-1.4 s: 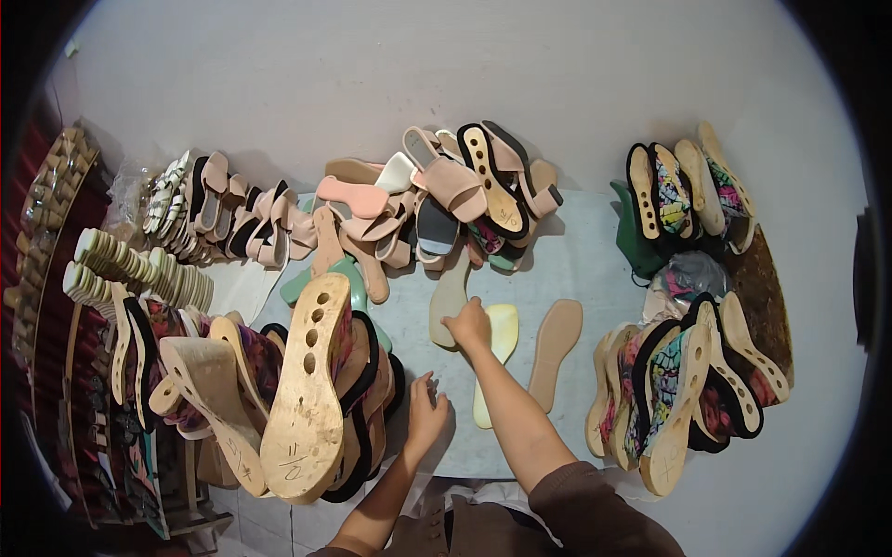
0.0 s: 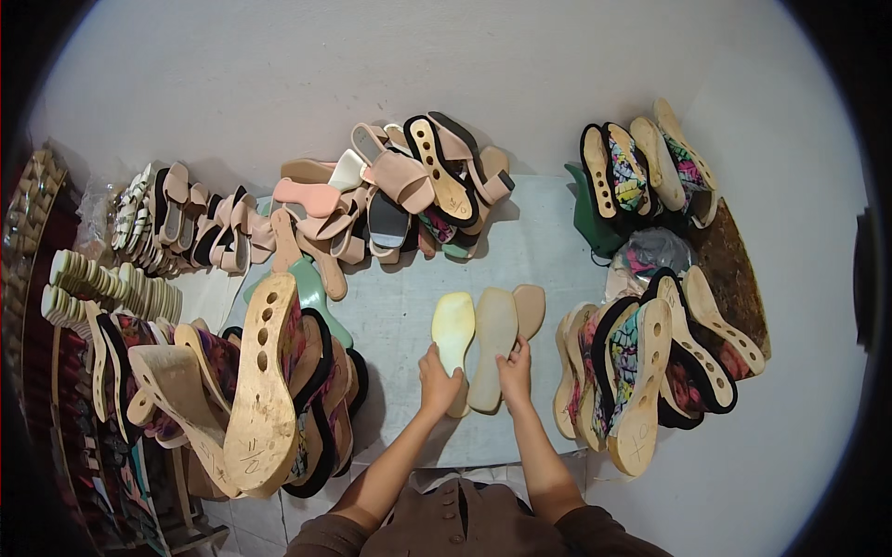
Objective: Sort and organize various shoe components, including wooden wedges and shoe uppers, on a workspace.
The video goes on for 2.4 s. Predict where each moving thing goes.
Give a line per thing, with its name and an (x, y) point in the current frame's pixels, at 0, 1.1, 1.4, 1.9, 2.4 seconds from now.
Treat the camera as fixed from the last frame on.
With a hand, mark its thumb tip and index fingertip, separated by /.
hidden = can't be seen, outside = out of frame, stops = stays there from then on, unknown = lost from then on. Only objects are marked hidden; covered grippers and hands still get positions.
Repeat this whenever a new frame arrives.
grey-beige shoe sole: (492, 348) (494, 303) (364, 315) (73, 465) (42, 387)
pale yellow shoe sole: (452, 348) (437, 333) (292, 364) (74, 478) (65, 447)
left hand: (453, 368)/(429, 342) (470, 373)/(423, 337) (354, 410)/(293, 355) (84, 487)/(73, 460) (60, 449)/(62, 433)
right hand: (498, 353)/(518, 334) (507, 339)/(512, 314) (415, 367)/(417, 308) (98, 500)/(74, 442) (53, 394)/(47, 360)

